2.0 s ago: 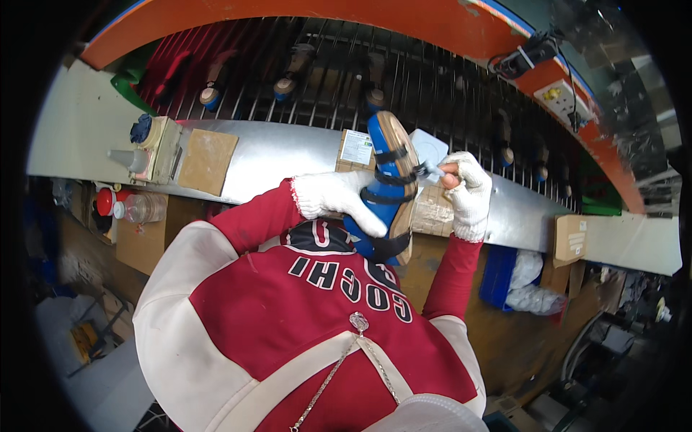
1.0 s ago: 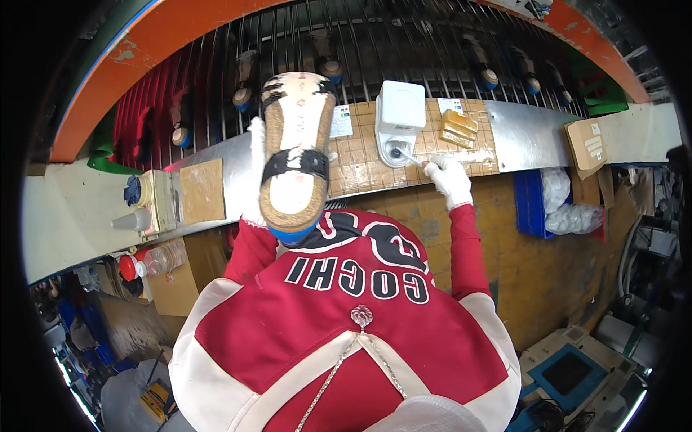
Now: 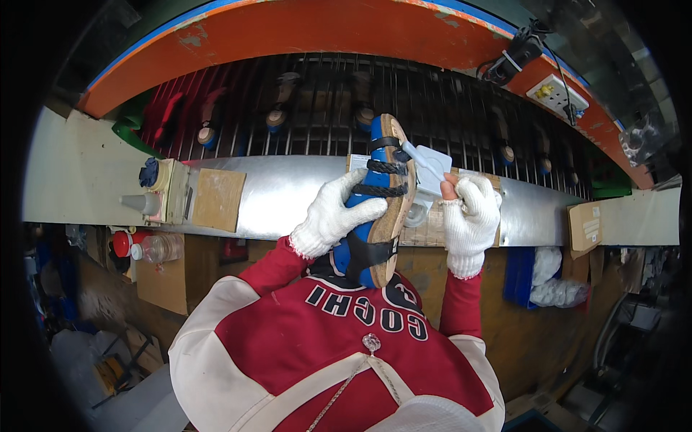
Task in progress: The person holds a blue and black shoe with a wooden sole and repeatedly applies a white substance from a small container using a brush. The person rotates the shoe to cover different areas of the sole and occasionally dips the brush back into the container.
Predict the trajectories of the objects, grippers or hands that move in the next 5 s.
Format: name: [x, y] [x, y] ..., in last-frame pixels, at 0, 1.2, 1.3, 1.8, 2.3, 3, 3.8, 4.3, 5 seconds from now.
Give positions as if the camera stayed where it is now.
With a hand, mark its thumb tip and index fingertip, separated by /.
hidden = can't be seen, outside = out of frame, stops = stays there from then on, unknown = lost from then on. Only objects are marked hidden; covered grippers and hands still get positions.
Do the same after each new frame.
small white-handled brush: [425, 164] [426, 191] [431, 192] [435, 200] [431, 185] [416, 211] [417, 237] [419, 228] [418, 220]
left hand: [383, 207]/[384, 179] [380, 185]/[388, 172] [381, 186]/[391, 175] [378, 179]/[390, 171] [385, 183]/[387, 170] [385, 172]/[384, 159] [393, 168]/[391, 157] [398, 179]/[395, 165] [388, 185]/[389, 168]
right hand: [440, 187]/[447, 179] [443, 204]/[450, 193] [446, 203]/[454, 193] [446, 221]/[452, 215] [446, 211]/[453, 204] [434, 227]/[441, 219] [436, 244]/[443, 234] [441, 237]/[447, 226] [434, 237]/[439, 226]

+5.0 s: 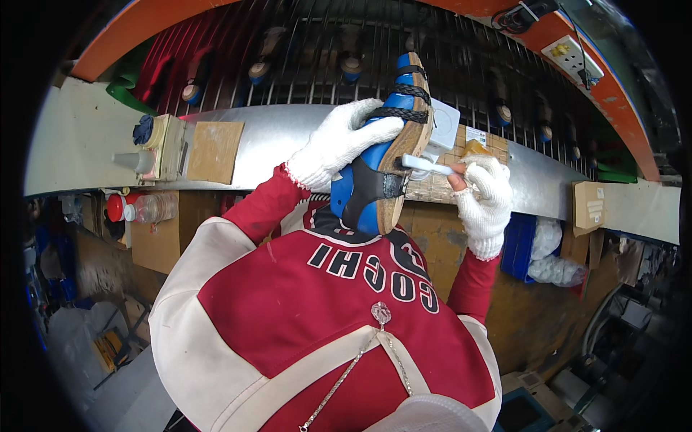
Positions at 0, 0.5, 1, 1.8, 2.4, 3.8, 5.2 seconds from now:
blue and black sandal with cork sole: [391, 148] [389, 149] [380, 135] [382, 145] [379, 142] [360, 119] [438, 82]
small white-handled brush: [428, 166] [428, 166] [426, 190] [427, 179] [421, 161] [384, 151] hidden
left hand: [398, 124]/[398, 111] [385, 116]/[389, 111] [383, 111]/[372, 96] [379, 103]/[393, 114] [378, 99]/[398, 112] [343, 86]/[372, 94] [317, 91]/[320, 91]
right hand: [445, 185]/[450, 174] [441, 186]/[442, 181] [445, 210]/[450, 204] [439, 190]/[443, 179] [440, 171]/[443, 159] [416, 160]/[424, 155] [443, 72]/[448, 75]

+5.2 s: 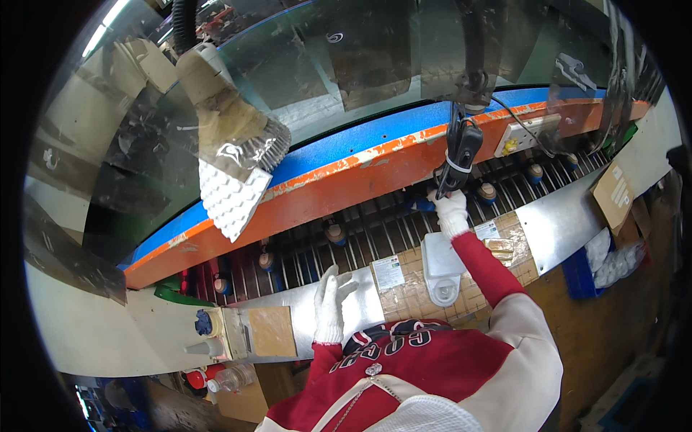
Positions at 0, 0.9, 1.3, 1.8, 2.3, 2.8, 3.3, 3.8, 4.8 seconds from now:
blue and black sandal with cork sole: hidden hidden [485, 229] [388, 325] [272, 329] [285, 343] [359, 340] [410, 332] [420, 323]
small white-handled brush: hidden hidden [532, 211] [488, 286] [453, 286] [449, 285] [451, 297] [449, 310] [465, 293]
left hand: [332, 278]/[336, 269] [341, 271]/[342, 263] [404, 280]/[415, 268] [391, 344]/[395, 312] [299, 335]/[260, 319] [288, 354]/[260, 326] [357, 327]/[331, 313] [409, 323]/[402, 325] [417, 314]/[418, 318]
right hand: [428, 190]/[433, 188] [475, 188]/[483, 178] [502, 234]/[507, 233] [483, 303]/[483, 298] [462, 294]/[466, 290] [460, 295]/[464, 291] [464, 305]/[463, 307] [463, 327]/[469, 318] [488, 301]/[493, 291]

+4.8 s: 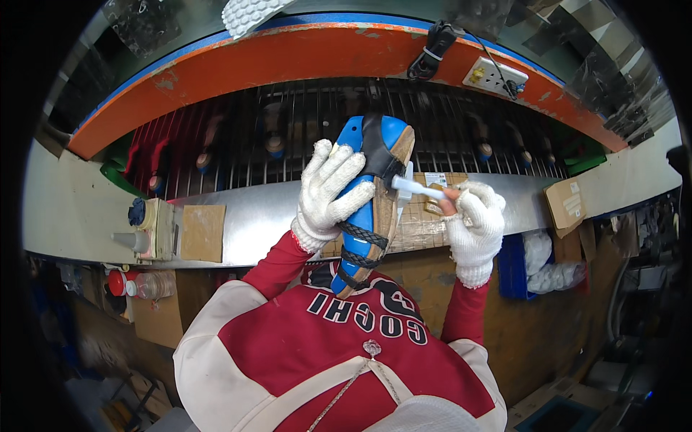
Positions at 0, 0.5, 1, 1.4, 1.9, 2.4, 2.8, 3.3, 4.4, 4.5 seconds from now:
blue and black sandal with cork sole: [371, 203] [374, 207] [363, 207] [353, 206] [348, 197] [342, 192] [343, 194] [333, 183] stops
small white-handled brush: [418, 189] [422, 193] [407, 204] [399, 190] [393, 190] [389, 207] [396, 198] [381, 216] [389, 212] [390, 212]
left hand: [366, 200]/[373, 186] [374, 206]/[374, 187] [362, 208]/[364, 192] [350, 202]/[357, 193] [344, 193]/[350, 187] [341, 191]/[342, 176] [347, 187]/[337, 170] [335, 177]/[321, 158] stops
right hand: [440, 204]/[447, 192] [441, 207]/[448, 199] [425, 229]/[432, 218] [423, 214]/[433, 202] [418, 209]/[427, 196] [410, 223]/[417, 212] [408, 219]/[411, 212] [393, 239]/[393, 235] [399, 234]/[406, 228] [400, 233]/[408, 227]

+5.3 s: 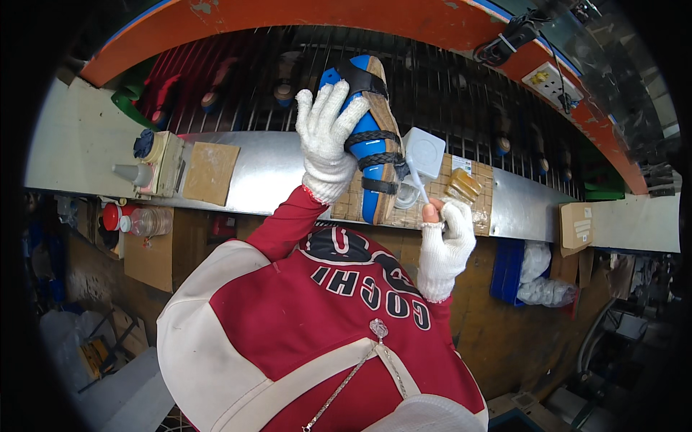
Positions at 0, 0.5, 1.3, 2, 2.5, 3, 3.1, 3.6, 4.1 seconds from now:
blue and black sandal with cork sole: [372, 138] [369, 137] [378, 148] [389, 169] [383, 184] [355, 169] [343, 164] [306, 162] [368, 168]
small white-handled brush: [417, 184] [409, 197] [410, 185] [408, 158] [410, 174] [420, 206] [417, 205] [411, 201] [424, 168]
left hand: [370, 130]/[367, 100] [365, 129]/[362, 100] [367, 143]/[368, 112] [377, 219]/[387, 177] [369, 234]/[386, 193] [350, 156]/[363, 137] [289, 137]/[352, 114] [266, 126]/[328, 129] [350, 152]/[368, 142]
right hand: [424, 206]/[431, 202] [415, 217]/[424, 213] [414, 203]/[423, 197] [415, 172]/[424, 162] [418, 185]/[427, 174] [433, 223]/[437, 224] [426, 221]/[430, 222] [421, 213]/[426, 212] [437, 192]/[442, 185]

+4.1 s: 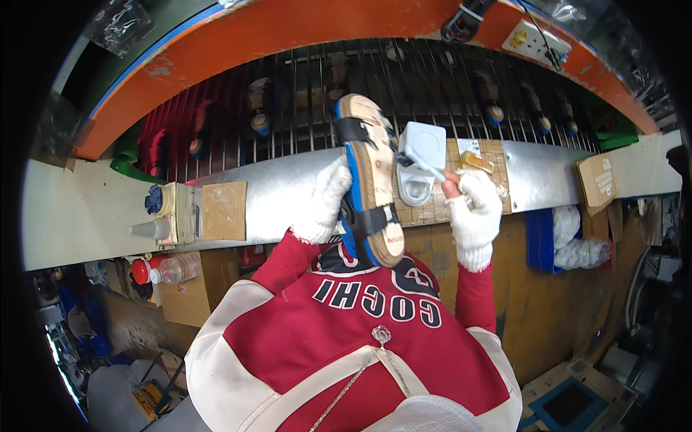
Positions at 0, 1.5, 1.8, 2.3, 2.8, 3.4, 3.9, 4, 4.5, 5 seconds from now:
blue and black sandal with cork sole: [368, 180] [379, 195] [381, 200] [372, 189] [370, 175] [357, 169] [363, 167] [365, 166] [367, 163] [361, 168]
small white-handled brush: [425, 166] [419, 181] [422, 163] [409, 194] [413, 223] [412, 217] [409, 188] [410, 189] [421, 198] [415, 203]
left hand: [342, 171]/[362, 153] [355, 171]/[380, 166] [365, 184]/[381, 166] [354, 166]/[371, 155] [352, 146]/[369, 142] [342, 152]/[345, 136] [356, 152]/[356, 138] [357, 149]/[357, 136] [354, 136]/[362, 133] [343, 135]/[358, 138]
right hand: [444, 187]/[447, 179] [434, 204]/[438, 198] [441, 189]/[449, 177] [425, 213]/[432, 202] [429, 231]/[437, 219] [428, 232]/[430, 225] [426, 206]/[434, 198] [427, 205]/[434, 195] [439, 216]/[444, 205] [429, 215]/[433, 203]

